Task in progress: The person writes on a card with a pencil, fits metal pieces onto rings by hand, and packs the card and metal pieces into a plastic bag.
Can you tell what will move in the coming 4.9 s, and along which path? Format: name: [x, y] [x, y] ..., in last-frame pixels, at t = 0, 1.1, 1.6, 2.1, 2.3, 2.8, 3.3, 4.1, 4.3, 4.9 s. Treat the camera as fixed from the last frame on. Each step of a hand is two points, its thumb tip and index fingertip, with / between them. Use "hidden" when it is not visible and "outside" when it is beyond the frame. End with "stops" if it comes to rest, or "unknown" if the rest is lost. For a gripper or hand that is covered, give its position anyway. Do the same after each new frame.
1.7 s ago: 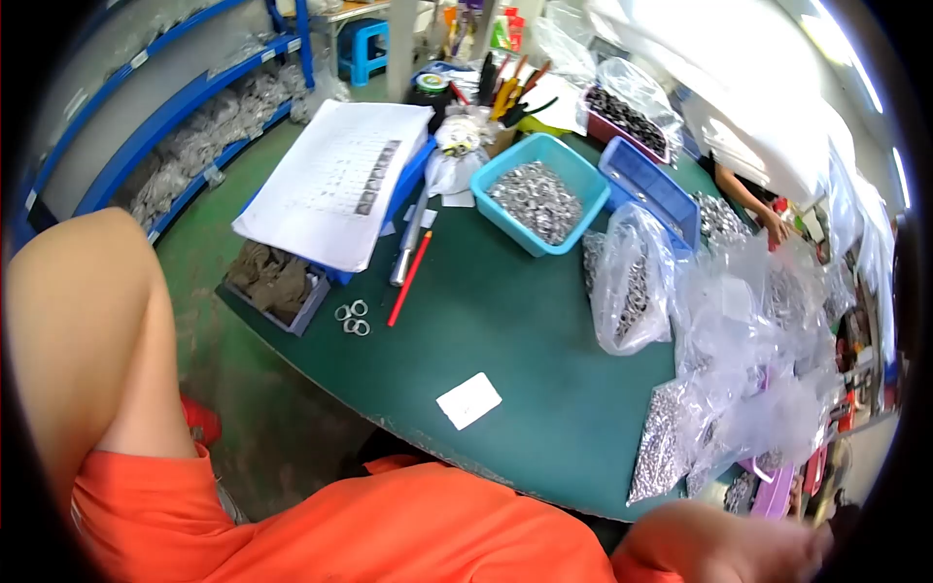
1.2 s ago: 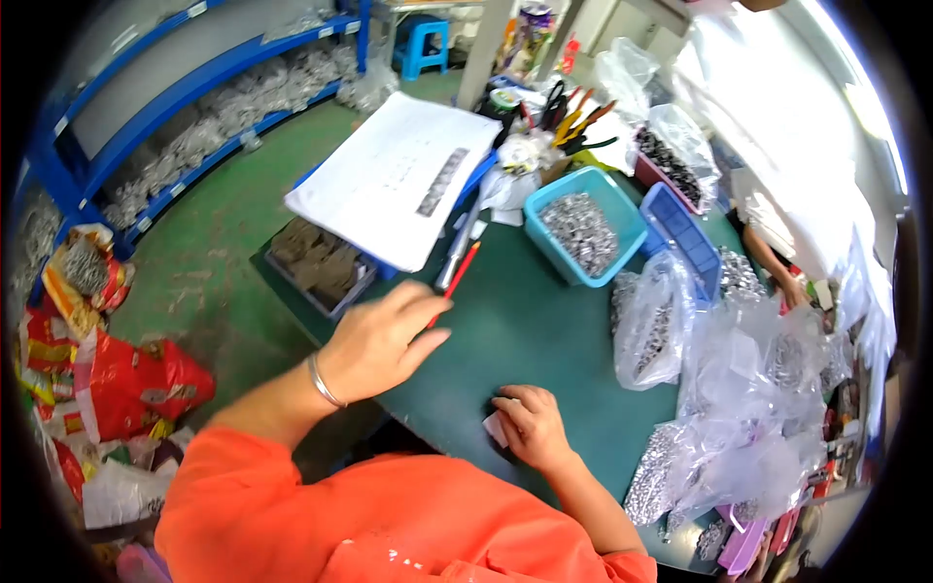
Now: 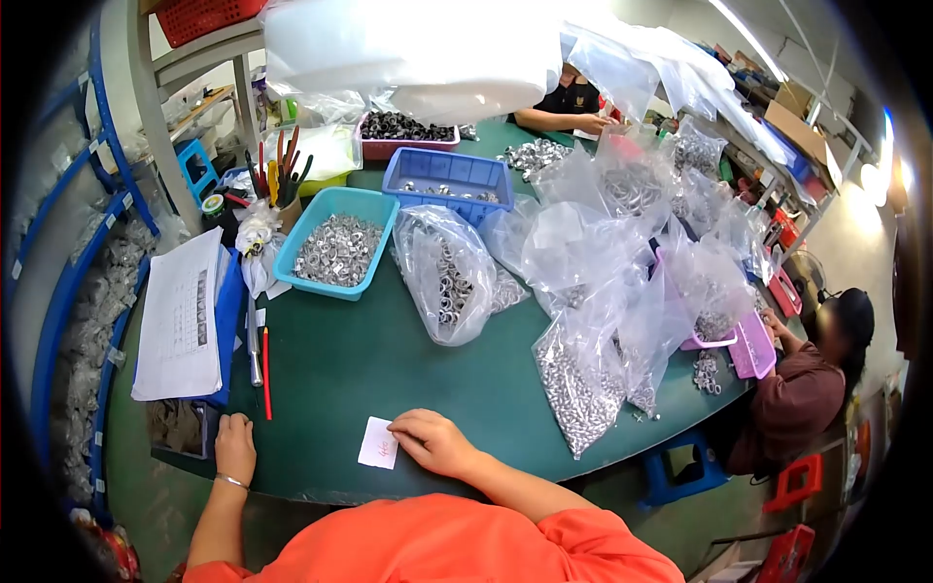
bunch of silver rings: hidden [458, 413] [464, 417] [472, 419] [463, 426] [466, 422] [474, 421] [456, 430] [456, 429] [475, 428]
left hand: [247, 423]/[242, 421] [460, 420]/[461, 408] [456, 410]/[459, 406] [456, 414]/[458, 408] [458, 414]/[458, 410] [457, 421]/[461, 407] [449, 414]/[450, 408] [449, 436]/[463, 423] [448, 434]/[464, 418] [439, 432]/[447, 417]
right hand: [401, 434]/[395, 427] [471, 411]/[471, 406] [472, 418]/[470, 411] [482, 419]/[480, 410] [467, 427]/[465, 418] [481, 421]/[473, 416] [490, 419]/[482, 415] [472, 425]/[466, 419] [471, 422]/[466, 416] [491, 428]/[491, 422]

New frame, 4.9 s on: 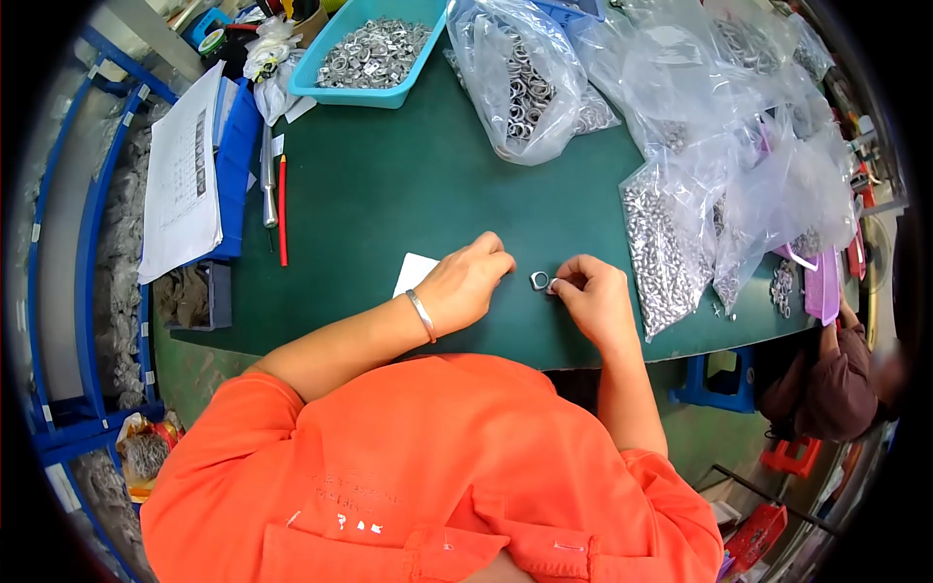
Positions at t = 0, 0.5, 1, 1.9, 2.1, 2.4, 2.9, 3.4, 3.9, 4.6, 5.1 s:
small white card: [414, 274] [414, 274] [414, 274] [440, 229] [508, 148] [529, 77] outside [718, 124] [584, 257] [482, 343] [446, 158]
bunch of silver rings: [541, 281] [526, 281] [557, 95] hidden hidden hidden hidden hidden hidden hidden hidden
clear bag of metal rings: [523, 83] [523, 83] [523, 83] [523, 83] [523, 83] [523, 75] [611, 62] [564, 253] [554, 287] [517, 291] [509, 120]
left hand: [494, 281]/[508, 261] [492, 276]/[499, 252] [499, 151]/[506, 144] [475, 172]/[471, 148] [482, 153]/[479, 155] [510, 65]/[506, 81] outside [512, 188]/[491, 257] [518, 297]/[487, 303] [579, 313]/[595, 251] [489, 29]/[485, 21]
right hand: [562, 284]/[562, 276] [544, 277]/[546, 271] [581, 97]/[577, 86] [461, 238]/[463, 225] [537, 152]/[542, 148] [554, 71]/[547, 69] [762, 7]/outside [734, 166]/[742, 153] [547, 308]/[543, 286] [593, 273]/[580, 237] [614, 334]/[630, 317]

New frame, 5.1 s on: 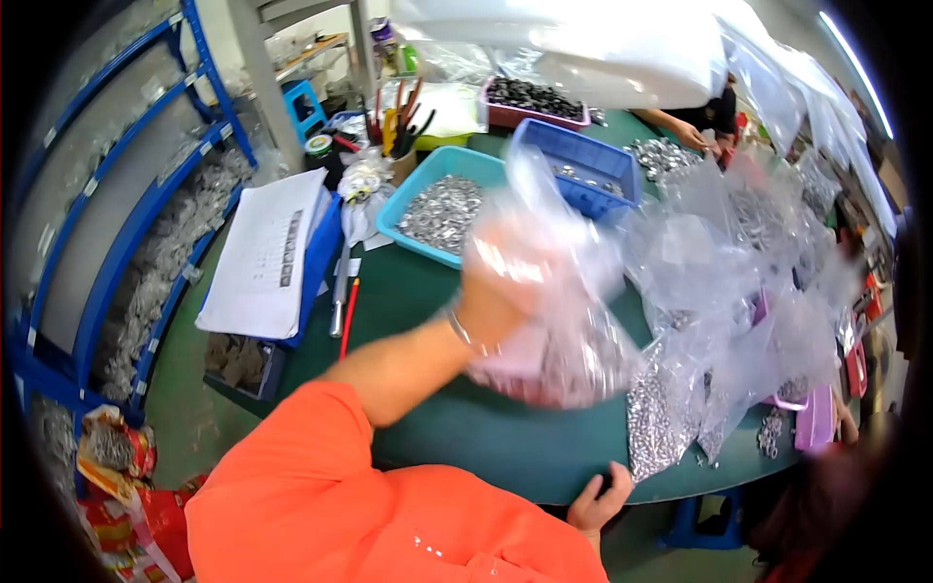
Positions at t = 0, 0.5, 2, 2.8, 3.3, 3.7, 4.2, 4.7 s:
small white card: [510, 351] [456, 177] [473, 179] stops
clear bag of metal rings: [551, 321] [464, 175] [457, 178] stops
large clear zip bag: [682, 268] [682, 268] [680, 293] [532, 347] [535, 384] [559, 319] [495, 480] [484, 436]
pile of silver metal pieces: [672, 318] [672, 318] [594, 346] [513, 401] [527, 374] [532, 347] [544, 337] [544, 337]
left hand: [552, 258]/[551, 253] [442, 124]/[441, 119] [524, 389]/[488, 308] [430, 414]/[417, 421] [346, 335]/[322, 386] [312, 340]/[339, 263] [422, 439]/[415, 436] [424, 393]/[399, 357]
right hand: [602, 478]/[618, 465] [595, 476]/[604, 463] [837, 140]/[807, 123] [595, 448]/[606, 429] [753, 431]/[765, 400] [648, 406]/[663, 374] [608, 491]/[602, 480] [612, 465]/[637, 443]

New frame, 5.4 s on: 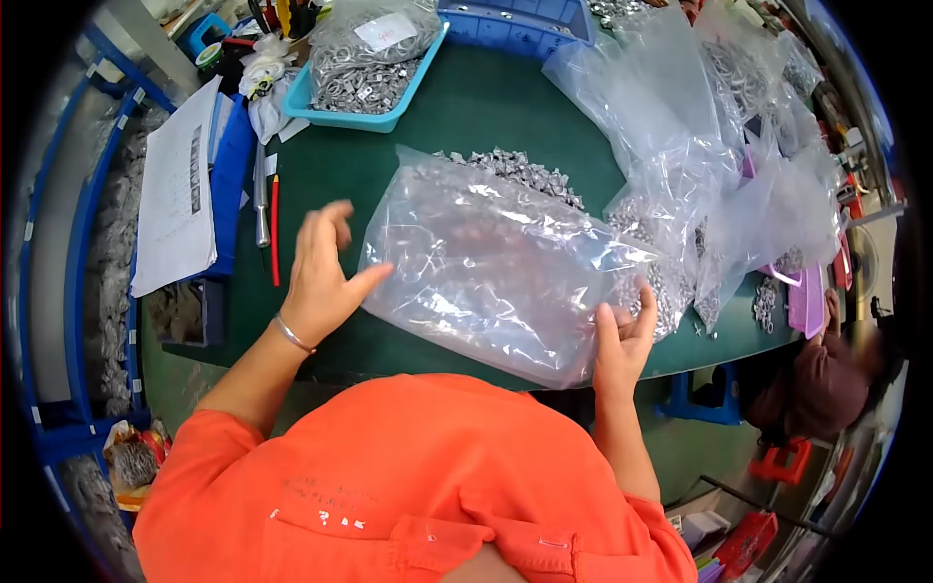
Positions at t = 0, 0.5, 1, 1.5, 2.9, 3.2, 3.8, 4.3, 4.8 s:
large clear zip bag: [496, 270] [484, 279] [490, 294] [504, 289] hidden hidden hidden hidden hidden
empty clear plastic bag: [663, 87] [663, 87] [663, 87] [663, 87] [663, 87] [663, 87] [695, 35] [639, 68] [740, 87]
left hand: [383, 269]/[369, 223] [488, 323]/[502, 272] [409, 336]/[413, 271] [405, 319]/[412, 298] [484, 246]/[467, 188] stops
right hand: [589, 316]/[630, 282] [502, 312]/[521, 268] [568, 367]/[580, 325] [588, 373]/[574, 359] unknown

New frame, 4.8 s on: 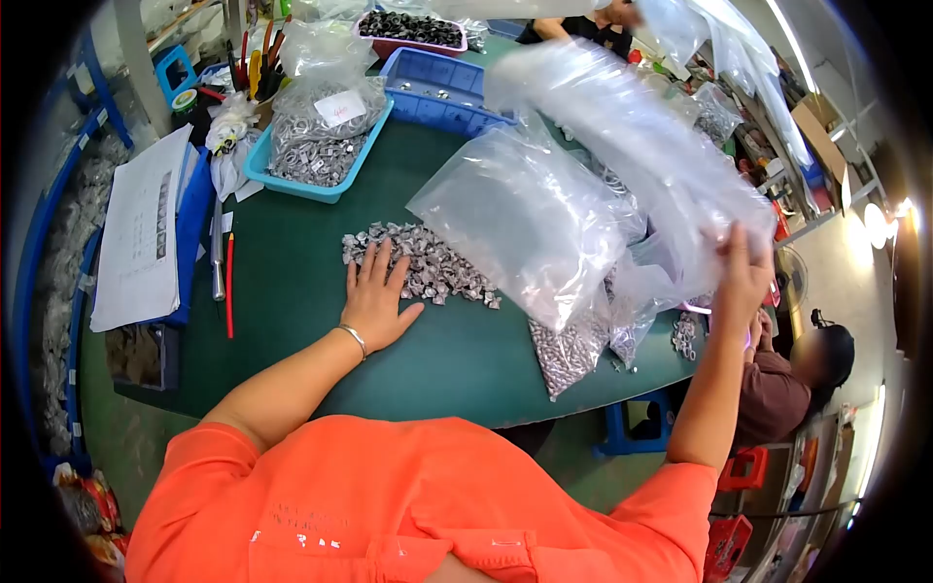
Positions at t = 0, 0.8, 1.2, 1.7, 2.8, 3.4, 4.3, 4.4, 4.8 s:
empty clear plastic bag: [641, 153] [651, 236] [857, 107] hidden hidden hidden hidden hidden hidden
empty clear plastic bag: [522, 219] [522, 219] [522, 219] [522, 219] [522, 219] [522, 219] [451, 287] [444, 290] [438, 309]
left hand: [416, 304]/[402, 258] [411, 85]/[435, 91] [407, 278]/[401, 235] [408, 300]/[404, 249] [406, 297]/[404, 245] [416, 281]/[390, 227] [375, 224]/[366, 202] [377, 244]/[377, 209] [380, 239]/[405, 179]
right hand: [733, 225]/[725, 236] [782, 267]/[779, 252] unknown

